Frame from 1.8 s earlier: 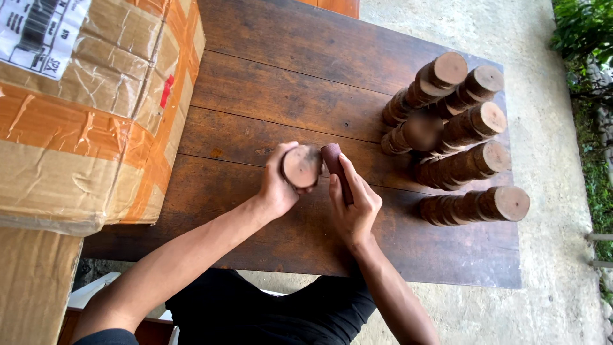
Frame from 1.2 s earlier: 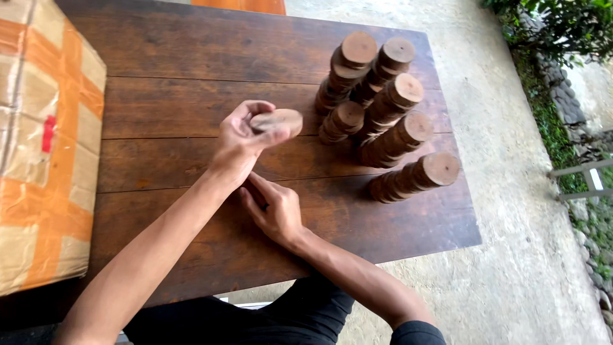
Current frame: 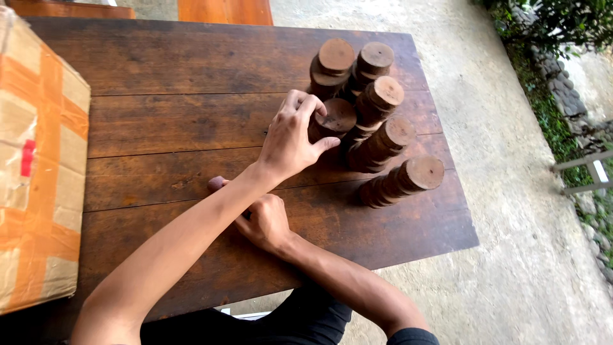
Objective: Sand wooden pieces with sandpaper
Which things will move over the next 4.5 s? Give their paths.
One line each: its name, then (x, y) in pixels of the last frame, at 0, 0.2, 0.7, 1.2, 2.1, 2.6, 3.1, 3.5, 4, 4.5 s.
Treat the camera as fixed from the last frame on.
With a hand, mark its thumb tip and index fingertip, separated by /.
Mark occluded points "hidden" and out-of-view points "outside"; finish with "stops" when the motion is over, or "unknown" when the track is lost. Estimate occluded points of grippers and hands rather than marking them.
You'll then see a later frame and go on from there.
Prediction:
maroon sandpaper roll: (224, 190) (237, 204) (212, 207) (208, 210) (211, 207) (206, 207) (208, 206) (208, 206) (210, 205) (217, 205)
left hand: (336, 142)/(319, 116) (294, 145)/(282, 129) outside outside outside outside outside outside outside unknown
right hand: (230, 211)/(251, 220) (230, 208)/(250, 218) (207, 213)/(207, 194) (208, 214)/(204, 196) (210, 213)/(208, 195) (205, 214)/(203, 195) (208, 212)/(204, 193) (206, 211)/(203, 194) (210, 209)/(205, 191) (217, 216)/(214, 193)

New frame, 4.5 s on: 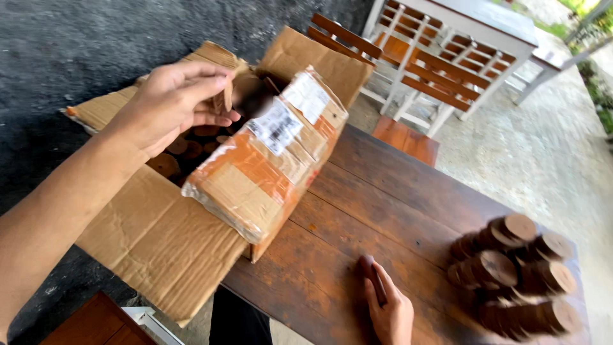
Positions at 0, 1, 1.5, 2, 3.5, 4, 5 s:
small round wooden disc: (226, 96) (407, 255) (385, 271) stops
maroon sandpaper roll: (373, 277) (433, 284) (412, 284) (411, 280) (391, 284) (390, 284) (402, 278)
left hand: (227, 82)/(234, 92) (414, 237)/(418, 257) (394, 258)/(397, 277) (392, 262)/(391, 283) (399, 260)/(399, 278) (399, 259)/(398, 278) (395, 258)/(392, 279)
right hand: (369, 285)/(375, 267) (427, 289)/(443, 276) (407, 289)/(417, 270) (407, 285)/(413, 269) (391, 291)/(395, 275) (390, 292)/(393, 276) (399, 285)/(403, 269)

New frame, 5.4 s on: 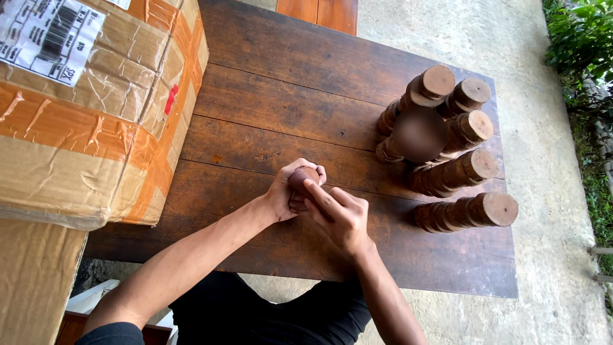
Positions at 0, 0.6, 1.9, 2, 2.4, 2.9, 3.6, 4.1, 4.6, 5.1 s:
maroon sandpaper roll: (307, 194) (321, 183) (319, 185) (323, 184) (323, 183) (327, 183) (302, 202) (301, 204) (304, 202) (306, 202)
right hand: (311, 198)/(308, 182) (319, 190)/(318, 171) (320, 193)/(319, 175) (322, 190)/(322, 172) (321, 191)/(320, 174) (324, 192)/(324, 172) (308, 210)/(304, 193) (306, 212)/(304, 195) (310, 209)/(307, 194) (311, 208)/(309, 192)

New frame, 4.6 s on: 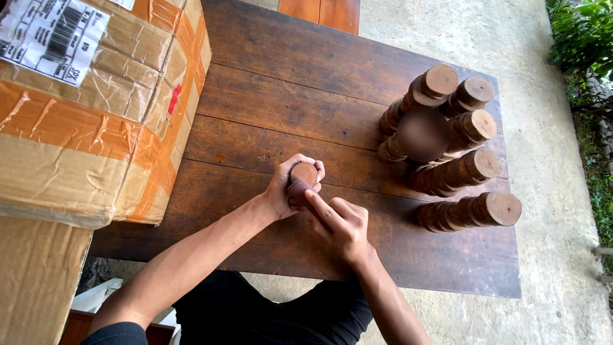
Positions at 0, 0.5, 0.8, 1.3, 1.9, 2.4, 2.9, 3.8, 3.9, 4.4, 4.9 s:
maroon sandpaper roll: (306, 201) (309, 201) (315, 196) (309, 202) (316, 195) (317, 196) (322, 186) (310, 194) (329, 184) (328, 182) (305, 199)
right hand: (312, 208)/(310, 193) (314, 207)/(312, 191) (318, 205)/(317, 188) (315, 208)/(313, 193) (319, 204)/(318, 187) (320, 202)/(318, 186) (322, 195)/(322, 178) (313, 203)/(312, 185) (324, 193)/(325, 174) (323, 192)/(324, 173) (307, 208)/(304, 191)

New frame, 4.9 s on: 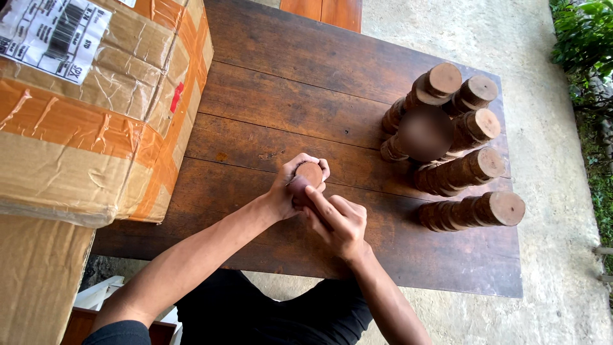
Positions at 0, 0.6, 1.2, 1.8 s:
maroon sandpaper roll: (307, 198) (305, 197) (325, 180) (319, 184)
left hand: (317, 156)/(323, 174) (318, 158)/(324, 178) (316, 162)/(315, 184) (316, 162)/(321, 182)
right hand: (310, 207)/(307, 190) (308, 205)/(306, 189) (323, 189)/(324, 171) (317, 194)/(317, 176)

